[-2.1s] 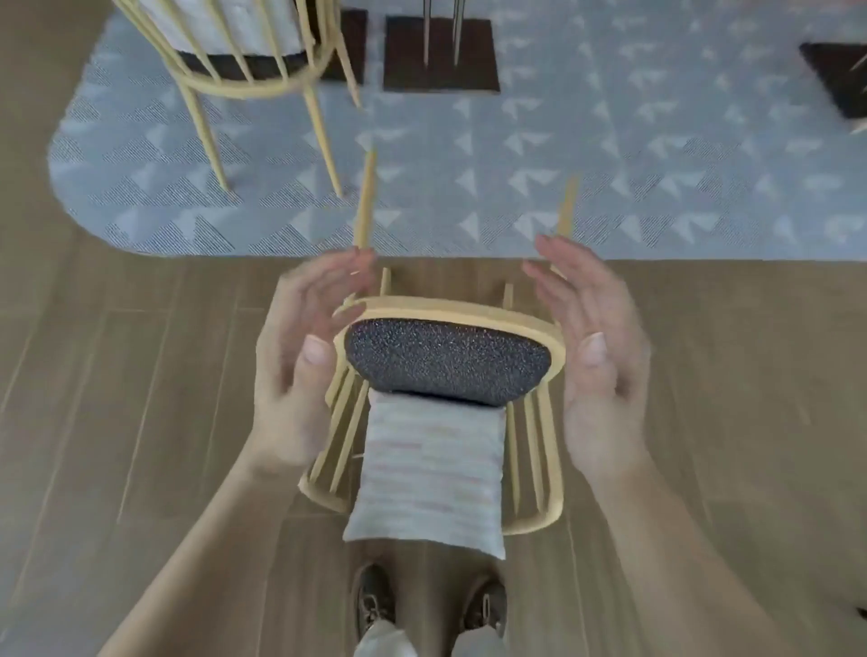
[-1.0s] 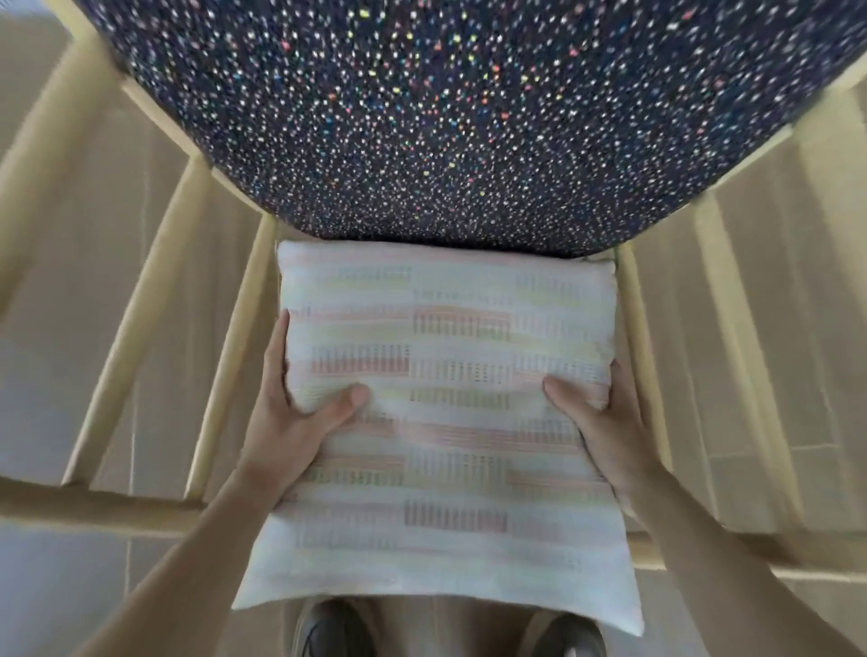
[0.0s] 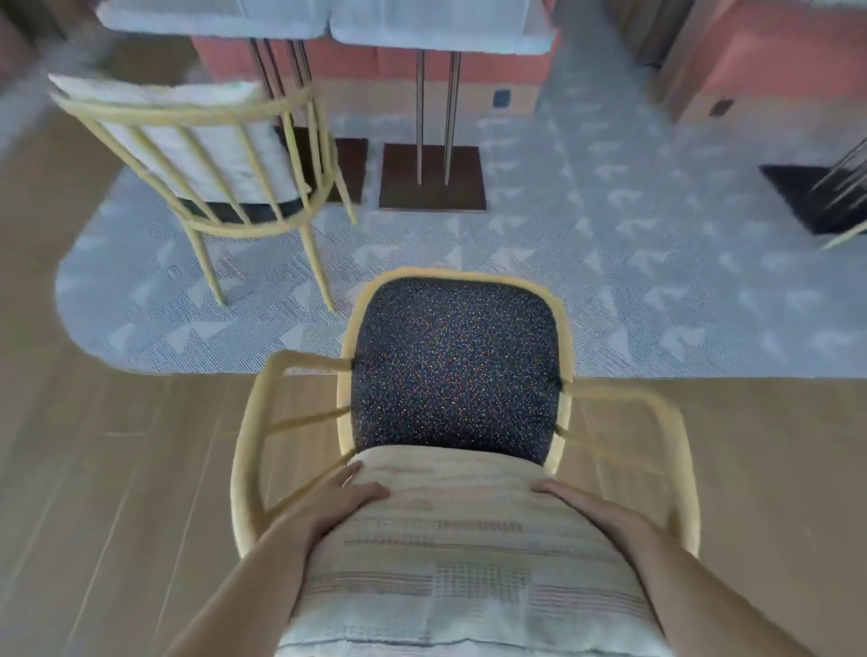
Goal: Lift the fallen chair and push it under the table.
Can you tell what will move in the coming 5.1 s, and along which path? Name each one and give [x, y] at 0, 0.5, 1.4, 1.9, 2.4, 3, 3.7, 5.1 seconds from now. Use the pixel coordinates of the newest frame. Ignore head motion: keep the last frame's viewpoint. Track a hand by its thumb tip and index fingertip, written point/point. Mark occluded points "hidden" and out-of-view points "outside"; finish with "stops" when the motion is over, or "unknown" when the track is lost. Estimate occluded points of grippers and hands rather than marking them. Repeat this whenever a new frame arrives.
wooden armchair with striped cushion: [458, 433] [462, 375] [479, 355] [469, 338] [477, 239] [464, 129] [460, 84] [449, 102]
left hand: [392, 486]/[369, 457] [401, 387]/[389, 394] [480, 377]/[454, 359] [446, 432]/[430, 431] [458, 311]/[447, 313] [452, 186]/[446, 187] [449, 134]/[441, 136] [438, 152]/[431, 155]
right hand: [534, 486]/[531, 504] [535, 390]/[539, 414] [507, 386]/[518, 371] [486, 434]/[508, 431] [493, 310]/[501, 311] [481, 177]/[489, 180] [471, 127]/[478, 131] [463, 145]/[470, 153]

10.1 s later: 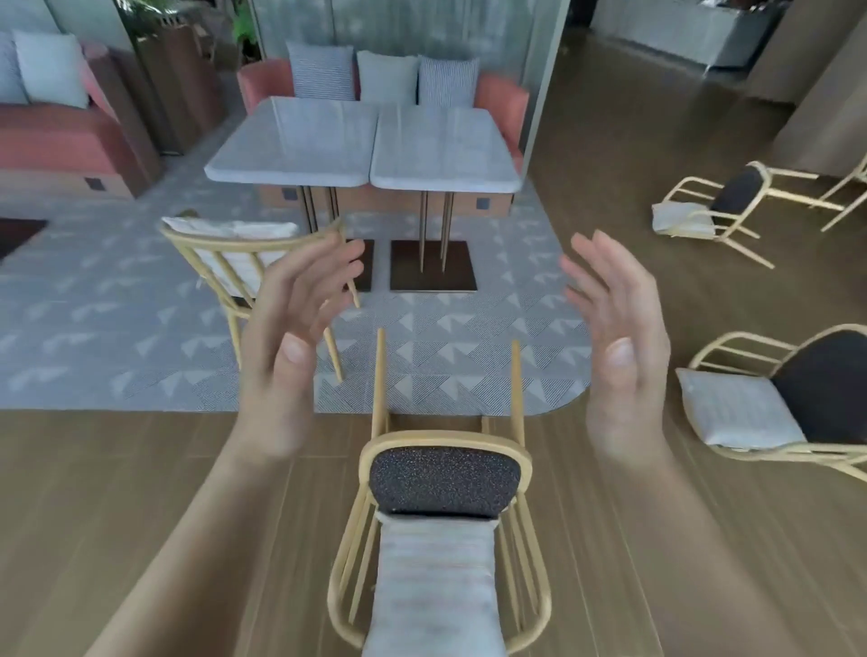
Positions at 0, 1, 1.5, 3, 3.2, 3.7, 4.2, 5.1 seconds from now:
wooden armchair with striped cushion: [440, 512] [440, 512] [438, 521] [481, 345] [482, 344] [493, 327] [489, 319] [463, 248]
left hand: [316, 308]/[351, 242] [417, 581]/[400, 544] [409, 579]/[397, 557] [450, 335]/[443, 334] [452, 334]/[448, 337] [500, 377]/[483, 366] [483, 349]/[476, 352] [460, 264]/[457, 265]
right hand: [602, 312]/[581, 246] [472, 571]/[484, 549] [470, 575]/[470, 563] [521, 343]/[527, 361] [518, 339]/[524, 357] [513, 373]/[513, 369] [507, 351]/[508, 351] [481, 264]/[479, 263]

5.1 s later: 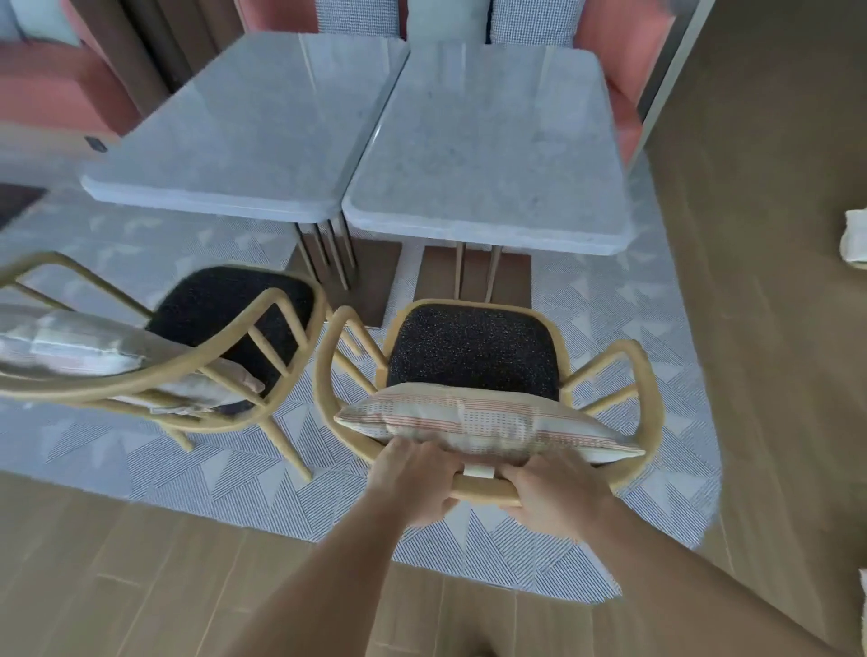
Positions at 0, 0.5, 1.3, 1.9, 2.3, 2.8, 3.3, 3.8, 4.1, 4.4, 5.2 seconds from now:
wooden armchair with striped cushion: [481, 396] [472, 372] [477, 340] [469, 366] [472, 369] [470, 369] [467, 378] stops
wooden armchair with pale striped cushion: [176, 350] [176, 350] [176, 350] [176, 350] [176, 350] [176, 350] [176, 350] [176, 350] [176, 350] [176, 341] [194, 321]
left hand: [453, 481]/[451, 470] [447, 434]/[445, 427] [451, 394]/[451, 386] [439, 436]/[435, 425] [438, 440]/[434, 432] [458, 449]/[438, 433] outside outside outside/[7, 363] [4, 402]/[23, 392] [63, 371]/[78, 363]
right hand: [500, 494]/[501, 471] [495, 448]/[485, 426] [487, 406]/[483, 387] [479, 447]/[475, 425] [480, 453]/[479, 433] [462, 455]/[477, 440] [70, 11]/[254, 38] outside outside/[4, 355] [30, 394]/[61, 386] [102, 363]/[113, 360]

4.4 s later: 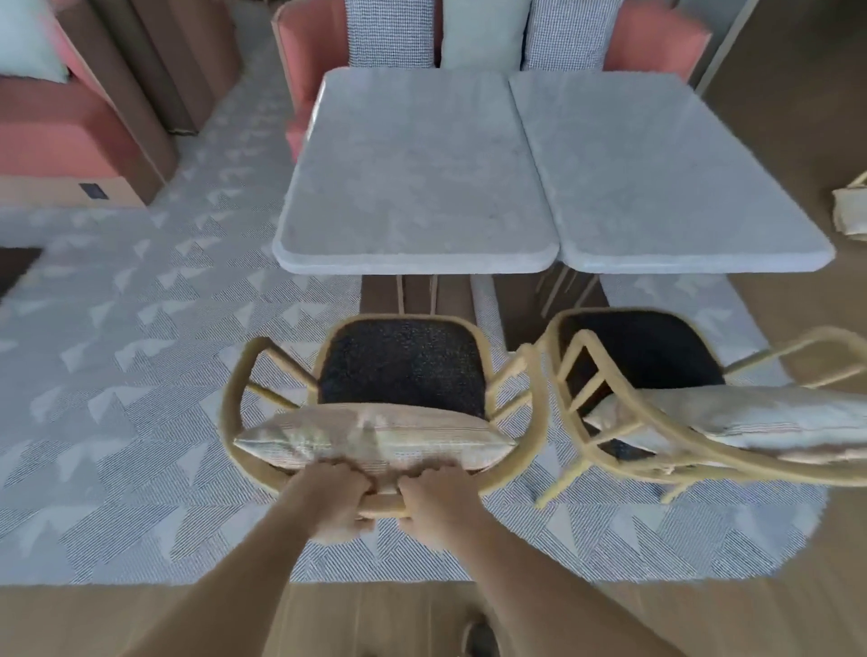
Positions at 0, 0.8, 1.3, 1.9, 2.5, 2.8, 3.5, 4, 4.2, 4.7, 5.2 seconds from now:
wooden armchair with pale striped cushion: [393, 409] [402, 384] [400, 391] [425, 386] [425, 386] hidden hidden hidden hidden hidden hidden
left hand: [370, 521]/[364, 505] [390, 473]/[379, 459] [388, 483]/[375, 473] [242, 269]/[295, 254] unknown
right hand: [402, 508]/[411, 491] [429, 455]/[428, 450] [425, 467]/[430, 465] [409, 284]/[419, 261] unknown

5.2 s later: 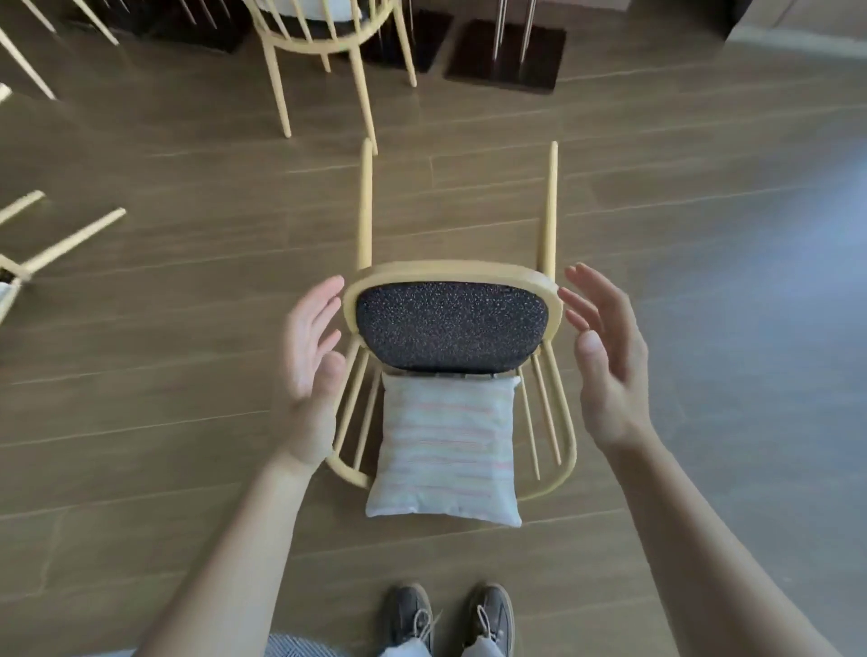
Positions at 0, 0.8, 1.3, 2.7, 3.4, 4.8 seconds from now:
wooden armchair with striped cushion: [451, 373] [448, 379] [450, 396] [478, 312] [472, 293] [517, 12]
left hand: [339, 339]/[338, 276] [413, 443]/[390, 412] [399, 473]/[376, 433] [437, 253]/[430, 240] [446, 410]/[438, 382] [493, 43]/[482, 42]
right hand: [579, 316]/[573, 270] [480, 442]/[492, 428] [492, 480]/[505, 468] [530, 282]/[543, 301] [486, 423]/[506, 399] [536, 50]/[526, 57]

